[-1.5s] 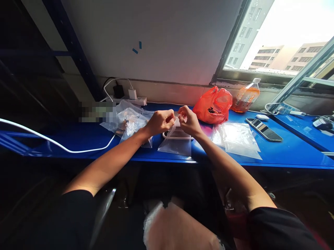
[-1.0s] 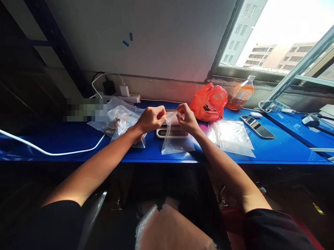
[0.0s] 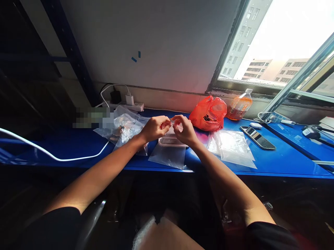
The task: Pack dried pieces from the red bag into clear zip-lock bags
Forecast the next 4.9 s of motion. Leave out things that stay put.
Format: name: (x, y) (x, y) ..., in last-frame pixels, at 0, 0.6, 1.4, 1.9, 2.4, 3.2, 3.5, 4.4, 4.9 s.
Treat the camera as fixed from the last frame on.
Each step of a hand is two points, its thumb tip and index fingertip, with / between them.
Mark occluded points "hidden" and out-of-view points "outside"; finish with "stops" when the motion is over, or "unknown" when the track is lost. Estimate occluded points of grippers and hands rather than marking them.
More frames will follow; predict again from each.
clear zip-lock bag: (170, 149) (179, 144) (171, 135) (236, 128) (239, 148) stops
clear zip-lock bag: hidden hidden hidden (146, 129) (146, 129) (146, 129) (146, 129) (158, 130) (158, 135)
left hand: (170, 126)/(170, 127) (170, 126)/(169, 128) (160, 117)/(161, 118) (151, 111)/(153, 113) (151, 121)/(150, 118) (148, 120)/(148, 120) (146, 119)/(147, 121) (158, 121)/(165, 124) (165, 124)/(169, 129)
right hand: (175, 127)/(172, 121) (179, 123)/(175, 119) (181, 118)/(182, 123) (252, 114)/(247, 115) (242, 123)/(249, 126) (182, 115)/(181, 117) (186, 114)/(185, 117) (173, 120)/(172, 118) (170, 130)/(169, 124)

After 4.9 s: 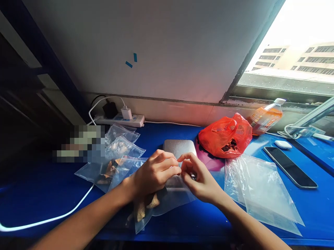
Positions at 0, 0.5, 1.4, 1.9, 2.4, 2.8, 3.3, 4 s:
clear zip-lock bag: (164, 194) (163, 196) (243, 160) (243, 170) (298, 155) (249, 122) (249, 117) (221, 133)
left hand: (173, 168)/(178, 174) (169, 167)/(176, 173) (201, 138)/(204, 138) (208, 170)/(212, 173) (176, 172)/(182, 165) (143, 184)/(147, 169) (153, 163)/(155, 154) (185, 141)/(186, 134)
right hand: (181, 177)/(179, 167) (182, 172)/(180, 175) (242, 197)/(234, 177) (252, 193)/(245, 178) (309, 162)/(330, 161) (256, 115)/(260, 119) (261, 107)/(261, 108) unknown

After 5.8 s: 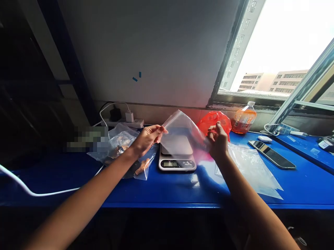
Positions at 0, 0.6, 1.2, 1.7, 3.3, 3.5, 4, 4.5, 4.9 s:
clear zip-lock bag: (185, 138) (175, 169) (184, 188) (186, 181) (255, 168) (255, 172) stops
clear zip-lock bag: (141, 165) (141, 165) (141, 165) (141, 165) (141, 165) (141, 165) (148, 164) (153, 173) (159, 165)
left hand: (168, 130)/(167, 137) (169, 137)/(165, 142) (178, 150)/(177, 153) (177, 150)/(175, 156) (152, 145)/(155, 144) (152, 147)/(154, 146) (162, 139)/(162, 138) (171, 145)/(169, 146) (171, 145)/(169, 146)
right hand: (219, 122)/(206, 132) (186, 140)/(190, 148) (182, 151)/(179, 144) (182, 150)/(180, 150) (260, 149)/(264, 151) (254, 136)/(257, 134) (162, 135)/(165, 132) (172, 147)/(171, 138) (177, 141)/(179, 136)

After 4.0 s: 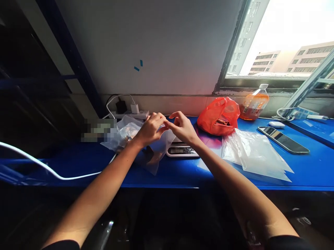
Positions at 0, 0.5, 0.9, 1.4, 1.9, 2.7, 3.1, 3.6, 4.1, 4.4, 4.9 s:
clear zip-lock bag: (155, 151) (164, 159) (168, 152) (163, 146) (150, 110) (163, 104) (276, 101) (237, 104) (208, 101) (182, 99) (175, 121)
left hand: (167, 127)/(167, 127) (176, 132)/(174, 133) (176, 133)/(174, 134) (165, 126)/(165, 125) (130, 102)/(132, 105) (142, 106)/(141, 105) (171, 133)/(172, 117) (167, 132)/(170, 118) (170, 133)/(172, 125) (160, 115)/(162, 116) (158, 116)/(155, 115)
right hand: (166, 123)/(170, 120) (177, 134)/(176, 125) (181, 129)/(183, 124) (169, 123)/(182, 132) (177, 118)/(179, 121) (175, 118)/(176, 117) (273, 115)/(278, 114) (240, 103)/(242, 108) unknown

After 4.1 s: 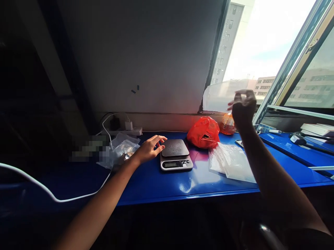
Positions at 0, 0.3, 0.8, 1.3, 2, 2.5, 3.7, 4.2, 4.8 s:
clear zip-lock bag: (193, 123) (176, 122) (170, 137) (171, 137) (166, 168) (165, 169) (167, 173) (181, 160) (164, 157)
left hand: (165, 148)/(167, 141) (157, 133)/(158, 133) (154, 133)/(151, 132) (156, 135)/(154, 137) (161, 145)/(156, 149) (160, 147)/(159, 148) (166, 146)/(165, 149) (169, 148)/(168, 151) (154, 137)/(154, 139)

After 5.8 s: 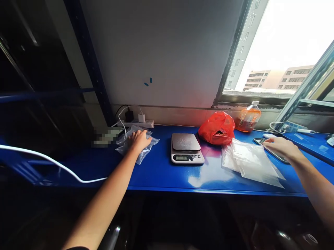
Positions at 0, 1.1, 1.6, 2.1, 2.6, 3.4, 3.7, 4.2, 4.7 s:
clear zip-lock bag: (140, 146) (170, 144) (170, 149) (171, 154) (166, 160) (167, 125) (174, 129) (247, 123) hidden
left hand: (150, 138)/(148, 134) (166, 133)/(169, 132) (173, 143)/(174, 142) (174, 144)/(175, 145) (172, 140)/(170, 141) (144, 115)/(140, 118) (154, 121)/(149, 121) (169, 136)/(166, 137) (167, 144)/(169, 143)
right hand: (265, 138)/(267, 142) (176, 141)/(173, 135) (176, 143)/(177, 135) (181, 140)/(181, 137) (173, 143)/(178, 147) (178, 128)/(177, 132) (183, 134)/(182, 135) (248, 135)/(255, 134) unknown

